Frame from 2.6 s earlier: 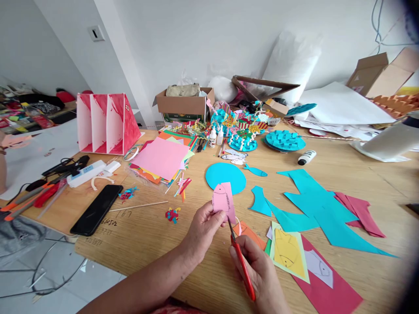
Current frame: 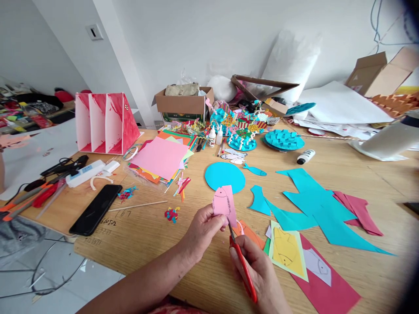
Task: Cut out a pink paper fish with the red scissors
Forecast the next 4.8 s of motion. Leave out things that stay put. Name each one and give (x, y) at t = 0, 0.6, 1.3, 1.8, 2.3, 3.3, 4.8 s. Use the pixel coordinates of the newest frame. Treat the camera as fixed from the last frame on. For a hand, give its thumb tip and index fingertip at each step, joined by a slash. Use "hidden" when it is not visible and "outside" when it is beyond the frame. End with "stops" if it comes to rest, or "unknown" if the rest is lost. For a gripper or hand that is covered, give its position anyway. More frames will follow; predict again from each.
pink paper with fish drawing: (225, 205) (224, 205) (226, 206) (226, 207) (223, 207) (227, 209) (232, 215)
left hand: (225, 218)/(227, 226) (223, 216)/(224, 225) (224, 216)/(224, 224) (224, 216)/(223, 224) (226, 211)/(227, 214) (233, 212)/(232, 211) (243, 222)/(245, 226)
right hand: (228, 245)/(236, 261) (227, 247)/(235, 261) (228, 246)/(235, 261) (226, 247)/(236, 261) (226, 246)/(237, 261) (235, 241)/(237, 255) (238, 243)/(237, 256)

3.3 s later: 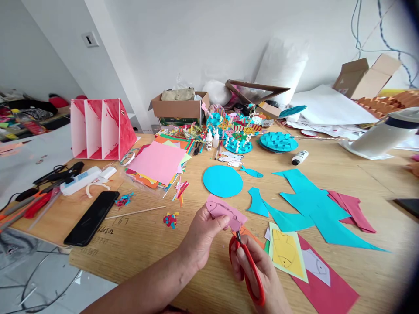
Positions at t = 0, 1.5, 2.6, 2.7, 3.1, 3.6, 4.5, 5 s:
left hand: (231, 216)/(230, 214) (242, 225)/(243, 230) (240, 221)/(239, 226) (240, 221)/(239, 225) (236, 221)/(236, 226) (234, 218)/(233, 222) (234, 218)/(235, 221) (233, 218)/(232, 219)

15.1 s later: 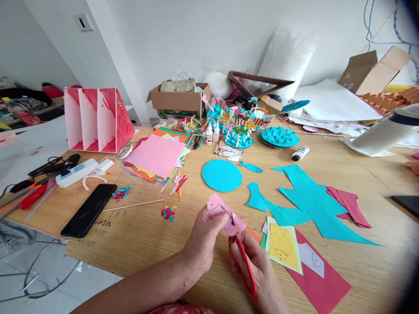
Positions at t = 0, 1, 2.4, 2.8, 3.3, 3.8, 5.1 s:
left hand: (232, 213)/(230, 216) (229, 213)/(225, 215) (224, 211)/(221, 215) (224, 210)/(220, 217) (224, 209)/(221, 215) (227, 214)/(223, 217) (228, 214)/(225, 222)

